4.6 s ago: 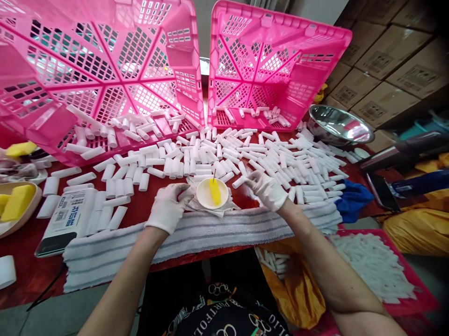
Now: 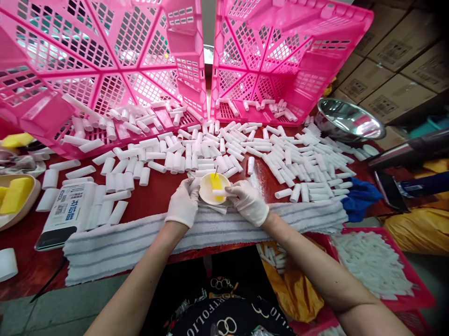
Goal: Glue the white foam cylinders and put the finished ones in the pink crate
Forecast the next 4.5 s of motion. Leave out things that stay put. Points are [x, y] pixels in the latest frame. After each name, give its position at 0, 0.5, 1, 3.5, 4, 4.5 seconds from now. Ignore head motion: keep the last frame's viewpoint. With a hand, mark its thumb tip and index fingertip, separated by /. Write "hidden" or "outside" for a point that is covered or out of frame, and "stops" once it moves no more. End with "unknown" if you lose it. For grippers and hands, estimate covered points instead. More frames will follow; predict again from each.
white foam cylinder: [221, 193] [222, 200] [228, 213] hidden hidden hidden
white foam cylinder: hidden hidden hidden [218, 187] [220, 193] [223, 202]
white foam cylinder: hidden hidden hidden [177, 184] [188, 193] [183, 192]
left hand: [197, 187]/[193, 180] [199, 190]/[194, 183] [220, 207]/[221, 212] [180, 184]/[176, 177] [190, 196]/[184, 190] [192, 193]/[185, 184]
right hand: [225, 194]/[224, 189] [229, 202]/[231, 197] [235, 202]/[240, 209] [227, 187]/[224, 185] [225, 195]/[222, 189] [226, 204]/[228, 198]

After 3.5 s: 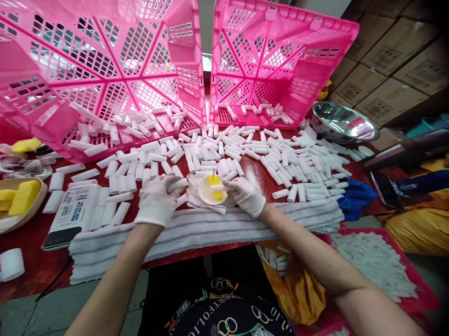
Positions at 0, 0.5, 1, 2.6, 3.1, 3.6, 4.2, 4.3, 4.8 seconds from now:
white foam cylinder: [218, 188] [220, 193] [223, 202] hidden hidden hidden hidden hidden hidden
white foam cylinder: [179, 185] [190, 193] [185, 192] hidden hidden hidden hidden hidden hidden
white foam cylinder: hidden hidden hidden hidden [251, 168] [221, 179] [220, 186] [218, 187] [218, 191]
left hand: [181, 186]/[177, 178] [191, 196]/[186, 191] [192, 193]/[186, 185] [188, 197]/[184, 194] [188, 189]/[183, 183] [196, 189]/[191, 183] [189, 192]/[189, 187] [191, 192]/[189, 187] [198, 187]/[195, 182]
right hand: [227, 188]/[224, 186] [224, 196]/[222, 190] [225, 204]/[228, 199] [240, 163]/[247, 168] [251, 164]/[247, 165] [228, 176]/[226, 177] [224, 187]/[222, 181] [225, 187]/[222, 183] [222, 194]/[221, 192]

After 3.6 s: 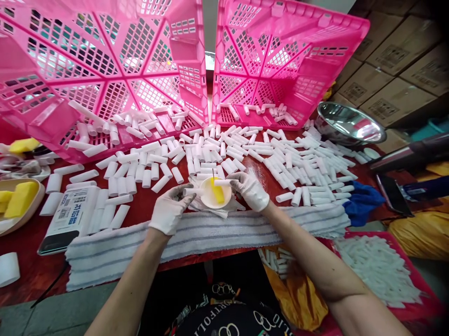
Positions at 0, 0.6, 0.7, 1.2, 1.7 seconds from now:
white foam cylinder: [223, 182] [222, 188] [220, 190] [220, 194] [219, 202]
right hand: [230, 179]/[228, 180] [227, 190]/[224, 184] [228, 190]/[225, 186] [225, 197]/[223, 195] [222, 202]/[222, 202]

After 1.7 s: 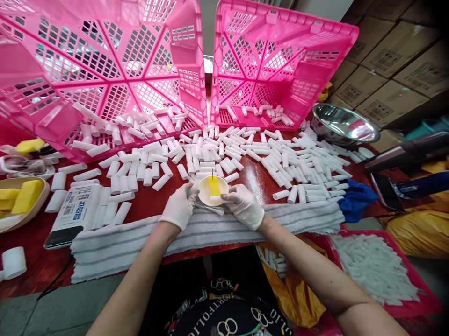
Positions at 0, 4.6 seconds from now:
right hand: [220, 199]/[220, 199] [248, 191]/[243, 188]

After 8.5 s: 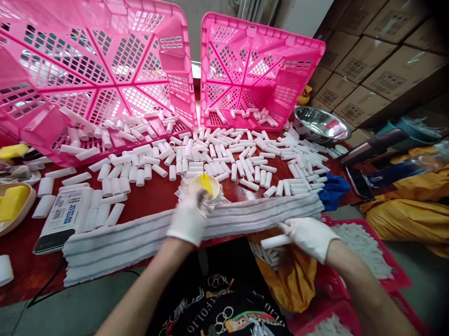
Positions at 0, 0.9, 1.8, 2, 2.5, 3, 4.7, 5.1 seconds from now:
white foam cylinder: hidden [214, 183] [209, 187] [209, 191] [207, 197] [215, 200] hidden hidden
left hand: [210, 196]/[208, 192] [181, 182]/[177, 178] [188, 188]/[184, 183] [188, 189]/[184, 183] [188, 189]/[184, 182] [206, 201]/[205, 200] [178, 180]/[171, 176] [187, 179]/[184, 178]

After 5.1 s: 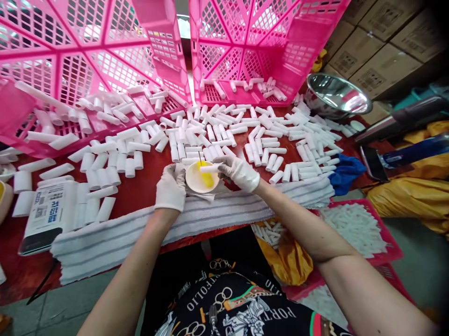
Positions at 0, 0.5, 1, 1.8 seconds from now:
white foam cylinder: [209, 169] [207, 173] [209, 177] [221, 180]
left hand: [183, 168]/[179, 167] [184, 170]/[180, 167] [184, 170]/[180, 167] [194, 186]/[191, 176]
right hand: [217, 165]/[213, 163] [214, 173]/[211, 169] [214, 179]/[211, 173] [228, 175]/[225, 174]

